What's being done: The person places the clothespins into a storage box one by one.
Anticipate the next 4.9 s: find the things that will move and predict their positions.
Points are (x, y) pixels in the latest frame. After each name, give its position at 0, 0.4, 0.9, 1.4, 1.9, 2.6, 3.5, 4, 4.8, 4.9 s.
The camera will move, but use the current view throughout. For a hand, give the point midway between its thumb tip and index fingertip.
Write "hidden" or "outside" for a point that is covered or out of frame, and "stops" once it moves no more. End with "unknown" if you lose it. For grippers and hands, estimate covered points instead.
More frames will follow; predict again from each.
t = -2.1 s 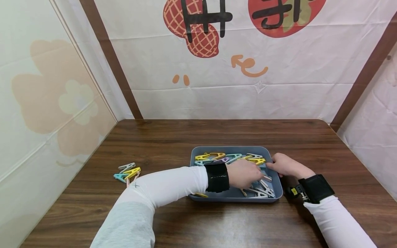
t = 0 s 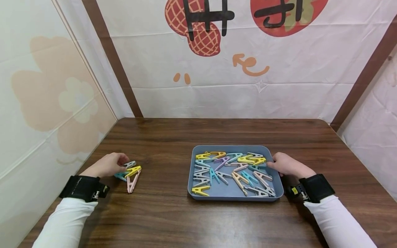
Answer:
pale gray clothespin: (130, 165) (128, 165) (127, 165) (132, 150) (169, 140) (221, 162) (233, 168) stops
left hand: (120, 167) (117, 168) (115, 170) (122, 156) (157, 146) (206, 165) (219, 170) (221, 171) (183, 146) (173, 144)

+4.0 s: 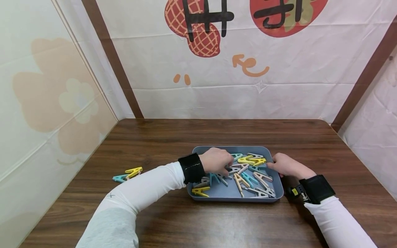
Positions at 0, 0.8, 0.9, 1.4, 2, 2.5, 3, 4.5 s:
yellow clothespin: (135, 172) (135, 172) (135, 172) (135, 172) (134, 171) (135, 168) (149, 152) (222, 187)
left hand: (221, 171) (183, 147) (173, 145) (137, 152) (125, 172) (125, 172) (141, 155) (212, 189)

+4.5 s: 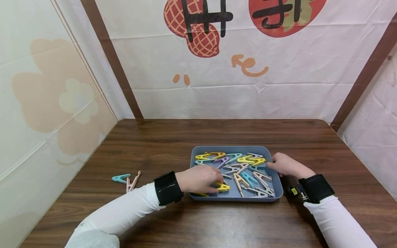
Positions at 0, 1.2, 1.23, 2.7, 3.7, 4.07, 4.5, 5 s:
yellow clothespin: (222, 187) (216, 193) stops
teal clothespin: (120, 178) (120, 178) (120, 178) (124, 177) (122, 178) (122, 178) (121, 178) (129, 161)
left hand: (212, 189) (207, 195) (207, 195) (121, 175) (120, 182) (121, 182) (120, 182) (129, 162)

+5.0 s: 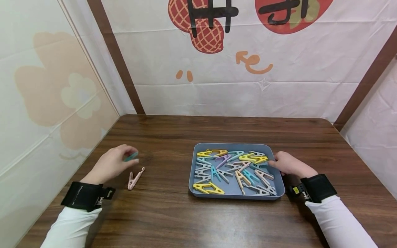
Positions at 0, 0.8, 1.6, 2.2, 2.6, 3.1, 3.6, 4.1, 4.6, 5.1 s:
teal clothespin: (131, 156) (214, 166) hidden hidden (223, 188) stops
pale pink clothespin: (134, 180) (134, 180) (134, 180) (134, 180) (134, 180) (134, 180) (133, 181) (134, 179) (141, 173) (160, 159)
left hand: (131, 158) (210, 171) (225, 190) (221, 190) (209, 176) (151, 161) (129, 174) (128, 176) (131, 173) (149, 158)

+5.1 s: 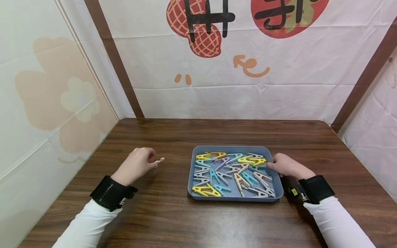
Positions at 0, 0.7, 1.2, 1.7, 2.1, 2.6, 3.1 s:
pale pink clothespin: (159, 161) (201, 177) (234, 190) (240, 190) stops
left hand: (149, 161) (215, 178) (229, 188) (231, 191) (232, 191) (236, 190) (237, 188)

